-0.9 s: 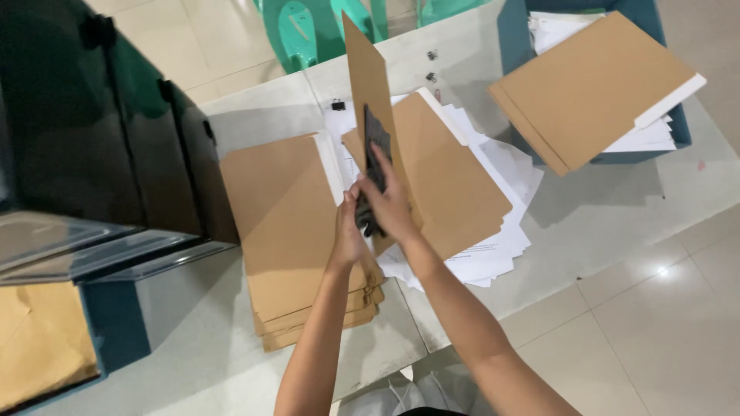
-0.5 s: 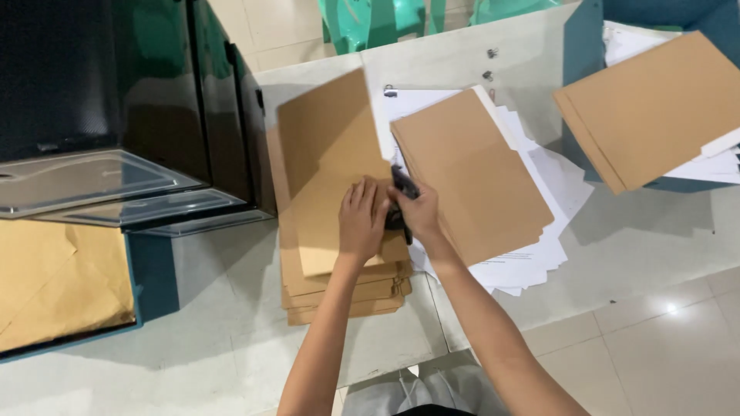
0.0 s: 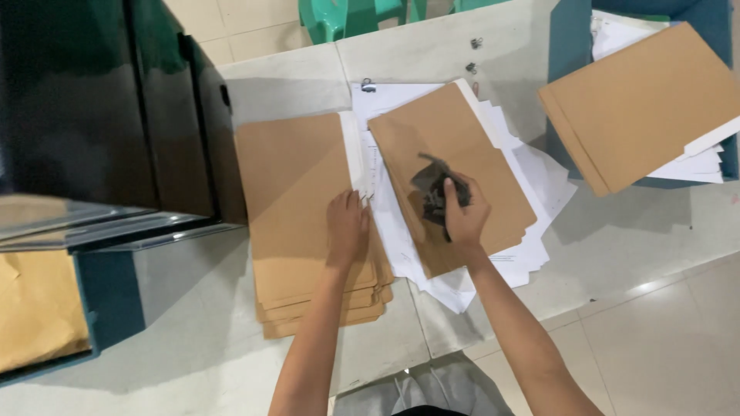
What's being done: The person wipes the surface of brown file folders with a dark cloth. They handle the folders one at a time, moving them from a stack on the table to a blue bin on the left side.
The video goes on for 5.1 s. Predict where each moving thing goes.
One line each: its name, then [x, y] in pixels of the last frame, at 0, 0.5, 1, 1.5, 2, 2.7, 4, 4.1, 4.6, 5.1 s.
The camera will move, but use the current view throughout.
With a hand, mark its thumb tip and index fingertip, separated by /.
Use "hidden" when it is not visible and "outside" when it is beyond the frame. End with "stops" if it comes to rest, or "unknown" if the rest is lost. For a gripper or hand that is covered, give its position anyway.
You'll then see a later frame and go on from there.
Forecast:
dark cloth: [438, 194] [431, 180] [449, 117] [501, 182] [491, 215] [487, 205] [527, 207] [523, 210] [445, 206] [406, 164]
brown file folder: [451, 176] [451, 176] [451, 176] [451, 176] [451, 176] [435, 182] [441, 187] [448, 212] [449, 221] [444, 215]
left hand: [368, 209]/[357, 191] [409, 210]/[387, 171] [423, 212]/[386, 166] [421, 213]/[386, 168] [420, 214]/[387, 168] [423, 199]/[380, 185] [390, 218]/[378, 203] [400, 224]/[388, 206] [411, 224]/[391, 204] [400, 221]/[382, 199]
right hand: [447, 182]/[451, 177] [423, 199]/[421, 176] [434, 126]/[438, 105] [482, 192]/[491, 167] [479, 231]/[485, 206] [467, 213]/[482, 192] [510, 195]/[515, 189] [510, 200]/[518, 193] [436, 223]/[445, 194] [399, 182]/[397, 155]

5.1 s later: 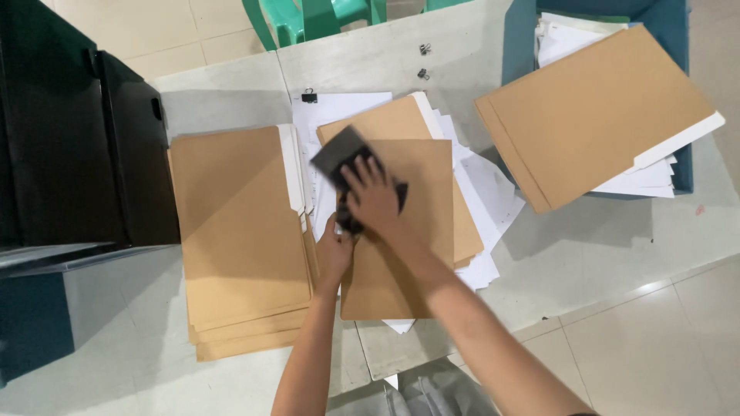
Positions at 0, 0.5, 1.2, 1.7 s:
dark cloth: [355, 176] [436, 212] [459, 217] [450, 270]
brown file folder: [397, 229] [395, 208] [346, 193] [287, 194]
left hand: [353, 234]/[336, 211] [351, 209]/[342, 191] [306, 194]/[295, 172] [266, 215]/[271, 183]
right hand: [350, 194]/[347, 166] [420, 222]/[436, 199] [440, 223]/[454, 203] [335, 207]/[335, 172]

